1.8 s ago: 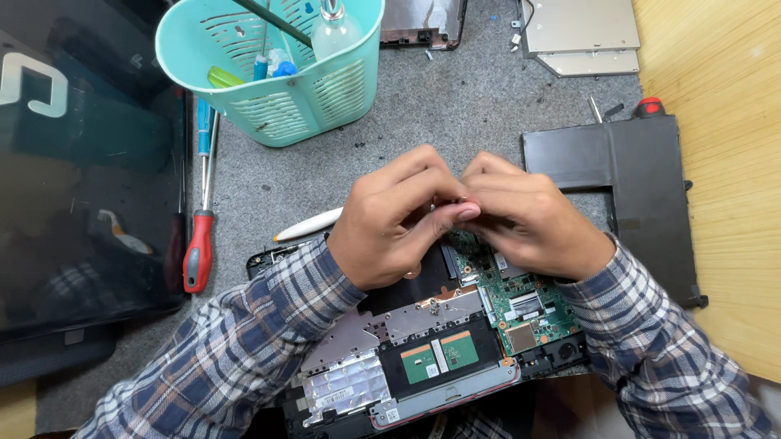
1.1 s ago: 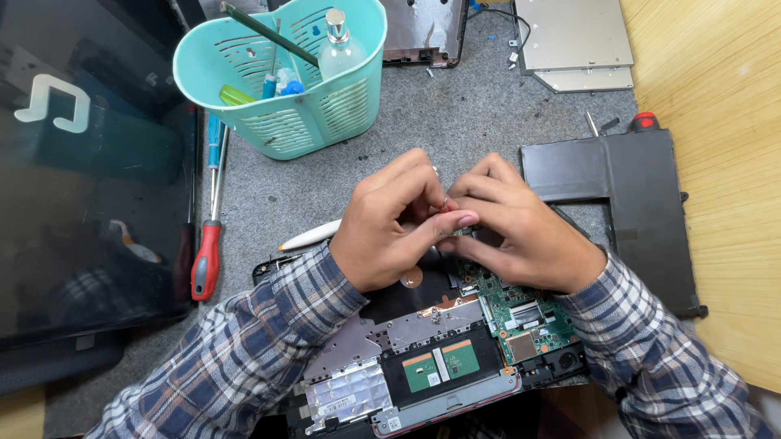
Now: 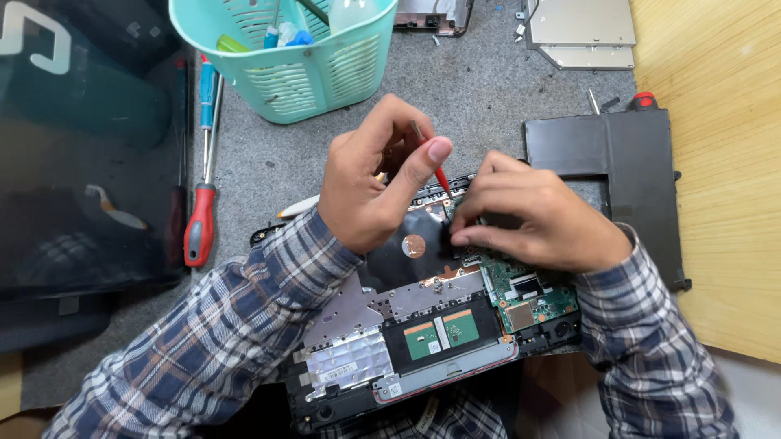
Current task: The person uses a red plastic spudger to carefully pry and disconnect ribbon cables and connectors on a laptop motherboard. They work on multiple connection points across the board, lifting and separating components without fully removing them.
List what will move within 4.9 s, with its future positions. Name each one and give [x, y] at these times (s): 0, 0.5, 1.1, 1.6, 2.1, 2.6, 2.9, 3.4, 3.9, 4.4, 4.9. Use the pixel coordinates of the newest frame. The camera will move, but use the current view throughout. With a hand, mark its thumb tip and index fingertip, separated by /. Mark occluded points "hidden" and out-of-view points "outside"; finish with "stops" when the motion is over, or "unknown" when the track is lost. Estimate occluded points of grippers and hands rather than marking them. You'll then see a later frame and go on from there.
small red precision screwdriver: [436, 168] [428, 178] [531, 139] [536, 147] hidden hidden hidden [558, 131] [566, 132] [567, 133] [559, 132]
left hand: [443, 144]/[429, 151] [438, 153]/[426, 161] [550, 114]/[538, 122] [558, 126]/[548, 131] [573, 145]/[549, 148] [568, 137]/[549, 143] [578, 144]/[544, 152] [563, 127]/[540, 137] [576, 137]/[561, 143] [582, 137]/[553, 146] [580, 135]/[540, 143]
right hand: [454, 245]/[455, 231] [476, 262]/[464, 244] [551, 138]/[543, 135] [537, 153]/[535, 153] [542, 153]/[541, 162] [532, 155]/[543, 163] [537, 159]/[538, 171] [541, 149]/[540, 147] [537, 156]/[553, 159] [541, 153]/[547, 163] [528, 165]/[542, 160]

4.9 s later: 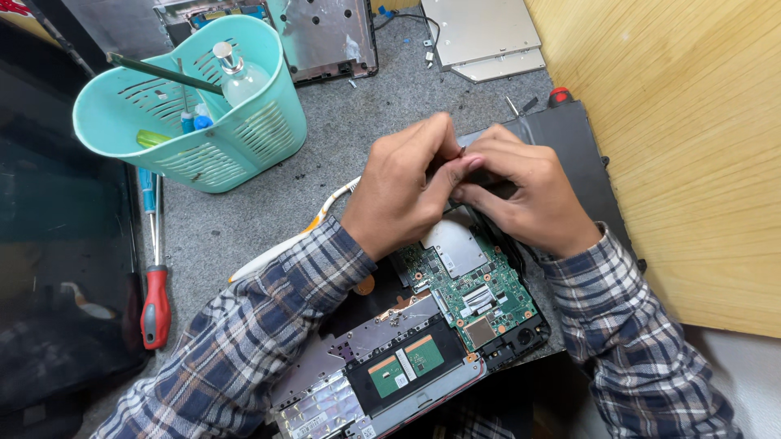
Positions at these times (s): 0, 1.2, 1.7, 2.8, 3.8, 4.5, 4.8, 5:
small red precision screwdriver: [463, 154] [460, 154] [445, 160] [403, 155] hidden hidden hidden hidden
left hand: [476, 155]/[443, 169] [476, 155]/[448, 165] [457, 134]/[444, 147] [408, 123]/[402, 134] [461, 354]/[506, 300] [490, 314]/[502, 309] [487, 317]/[487, 309] [489, 313]/[486, 309]
right hand: [448, 187]/[460, 180] [451, 188]/[455, 175] [469, 163]/[457, 161] [432, 301]/[419, 280] [544, 318]/[533, 297] [542, 315]/[532, 282] [526, 321]/[530, 292] [531, 310]/[527, 294]

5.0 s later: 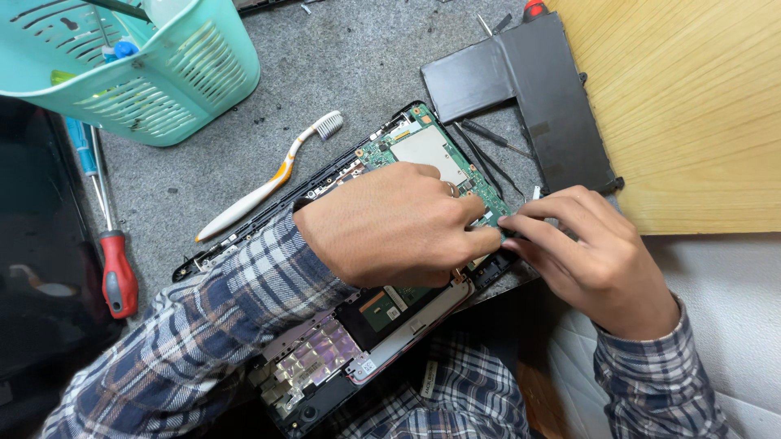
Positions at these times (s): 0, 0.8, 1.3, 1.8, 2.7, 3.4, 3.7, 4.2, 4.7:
left hand: [468, 241]/[465, 237] [454, 237]/[439, 252] [449, 238]/[432, 252] [449, 244]/[434, 254] [452, 246]/[438, 252] [455, 237]/[479, 236] [449, 267]/[466, 235] [414, 205]/[460, 159] [384, 223]/[379, 148]
right hand: [510, 234]/[505, 218] [510, 229]/[514, 214] [538, 212]/[526, 200] [528, 224]/[520, 216] [535, 235]/[525, 229] [513, 227]/[502, 224] [505, 215]/[493, 213] [510, 210]/[496, 201] [517, 228]/[509, 212]

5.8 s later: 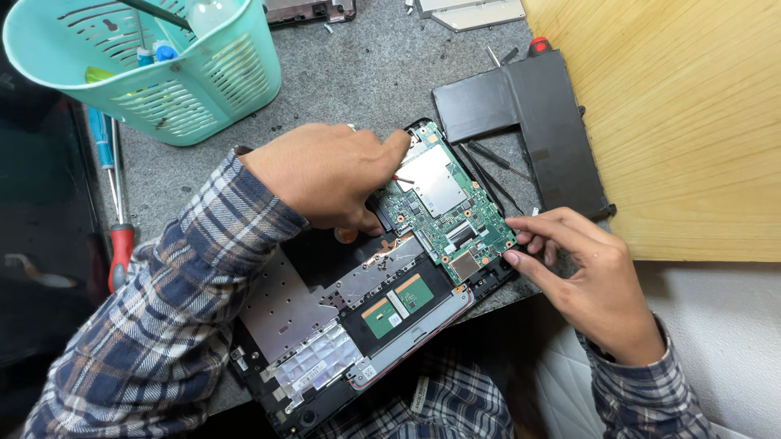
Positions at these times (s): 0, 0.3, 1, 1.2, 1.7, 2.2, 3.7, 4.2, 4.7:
small red precision screwdriver: [387, 174] [380, 167] [393, 149] [400, 141] [398, 153] hidden hidden [379, 155] [379, 154]
left hand: [372, 240]/[382, 159] [379, 225]/[394, 156] [415, 164]/[382, 161] [417, 156]/[397, 142] [410, 168]/[417, 151] [378, 227]/[422, 172] [390, 214]/[425, 167] [389, 208]/[425, 123] [388, 208]/[423, 124]
right hand: [508, 254]/[505, 221] [507, 254]/[506, 219] [511, 254]/[508, 227] [512, 254]/[511, 224] [511, 250]/[501, 221] [510, 248]/[501, 218] [463, 258]/[478, 216] [464, 259]/[477, 214] [455, 238]/[451, 189]

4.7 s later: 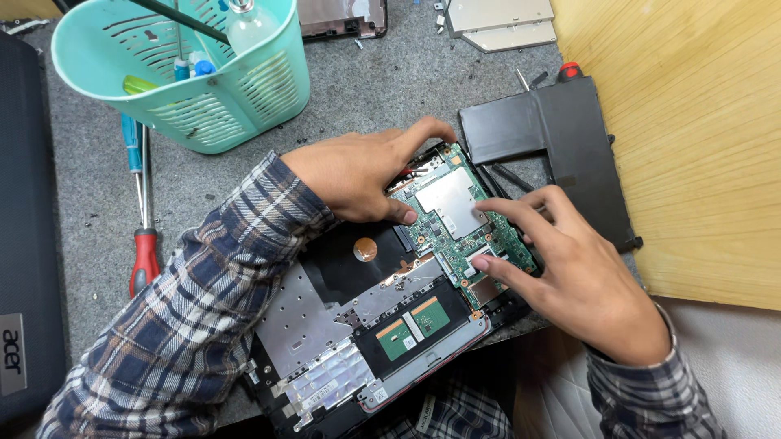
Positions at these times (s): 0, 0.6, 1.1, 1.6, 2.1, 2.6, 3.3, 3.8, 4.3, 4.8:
small red precision screwdriver: [404, 172] hidden hidden [402, 184] [402, 184] [402, 182] [401, 182] [412, 187] stops
left hand: [410, 227]/[450, 144] [416, 226]/[450, 156] [383, 246]/[454, 153] [391, 241]/[446, 154] [387, 238]/[436, 167] [387, 238]/[418, 185] [394, 235]/[431, 177] [402, 219]/[411, 188] [400, 210]/[417, 194] [408, 219]/[431, 183]
right hand: [477, 262]/[475, 210] [471, 247]/[469, 190] [467, 204]/[471, 158] [465, 183]/[465, 159] [466, 182]/[466, 159] [466, 181]/[466, 159] [466, 177]/[453, 142] [465, 177]/[456, 143] [480, 173]/[460, 162] [484, 169]/[466, 166]

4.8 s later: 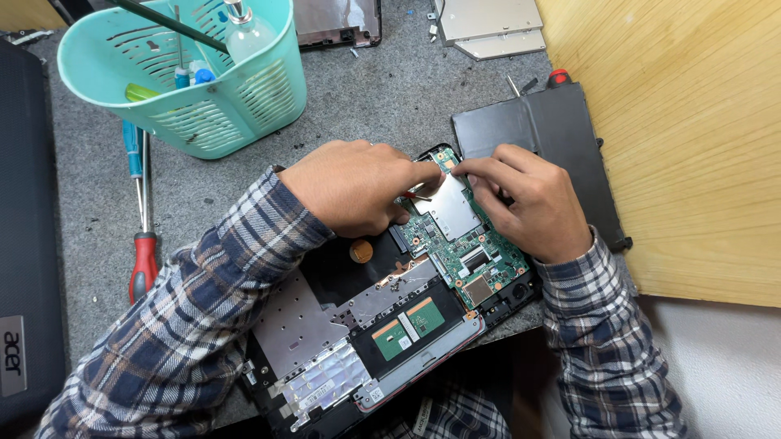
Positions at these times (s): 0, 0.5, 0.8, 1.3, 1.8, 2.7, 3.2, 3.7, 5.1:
small red precision screwdriver: [405, 194] [402, 192] [403, 192] [401, 192] [397, 206] [389, 239] [393, 242] [430, 137] [414, 128]
left hand: [402, 222]/[424, 187] [400, 218]/[424, 186] [401, 217]/[426, 187] [404, 216]/[428, 184] [442, 188]/[440, 206] [394, 220]/[395, 239] [393, 225]/[397, 243] [421, 110]/[432, 134] [413, 109]/[419, 127]
right hand: [476, 173]/[458, 170] [481, 174]/[459, 181] [488, 174]/[463, 181] [505, 161]/[477, 173] [477, 188]/[455, 192] [478, 185]/[453, 192] [475, 187]/[452, 192] [510, 162]/[485, 160] [480, 176]/[456, 175]

